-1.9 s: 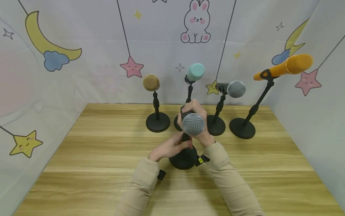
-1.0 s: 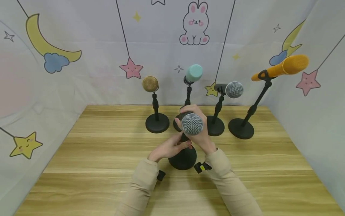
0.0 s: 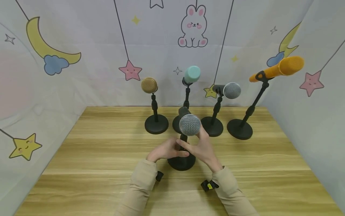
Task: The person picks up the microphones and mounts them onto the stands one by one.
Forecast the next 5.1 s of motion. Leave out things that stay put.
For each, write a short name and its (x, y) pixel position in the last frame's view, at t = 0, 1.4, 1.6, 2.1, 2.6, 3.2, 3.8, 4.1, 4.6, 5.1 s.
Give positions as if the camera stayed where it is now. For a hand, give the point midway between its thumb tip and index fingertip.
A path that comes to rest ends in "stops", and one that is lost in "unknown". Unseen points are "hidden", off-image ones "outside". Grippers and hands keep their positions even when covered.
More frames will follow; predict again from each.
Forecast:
right hand: (181, 130) (178, 138) stops

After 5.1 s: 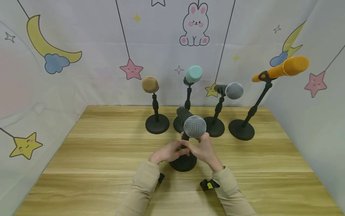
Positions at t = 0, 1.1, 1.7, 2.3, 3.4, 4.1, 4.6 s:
black microphone with silver mesh head on a black stand: (187, 137) (187, 137) (187, 130) (187, 124) stops
left hand: (186, 151) (186, 152) (185, 152) (189, 141) (185, 140) (187, 148) (186, 151)
right hand: (179, 136) (179, 137) (181, 123) (181, 114) (182, 115) (179, 136) (179, 139)

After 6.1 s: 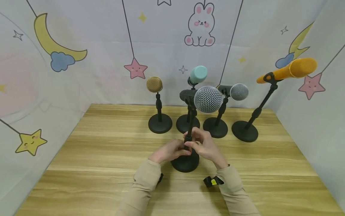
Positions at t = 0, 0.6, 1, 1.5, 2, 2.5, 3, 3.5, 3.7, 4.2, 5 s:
black microphone with silver mesh head on a black stand: (191, 124) (191, 124) (191, 124) (179, 128) (162, 129) (139, 126) (118, 119) (116, 111) (118, 106) (120, 99) (123, 93)
left hand: (187, 153) (187, 152) (187, 153) (178, 156) (165, 157) (148, 155) (132, 147) (130, 137) (130, 132) (131, 122) (132, 115)

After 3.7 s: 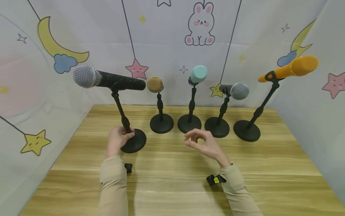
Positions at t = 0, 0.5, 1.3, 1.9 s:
black microphone with silver mesh head on a black stand: (119, 107) (122, 100) (125, 93) (125, 93)
left hand: (132, 132) (133, 122) (134, 115) (133, 115)

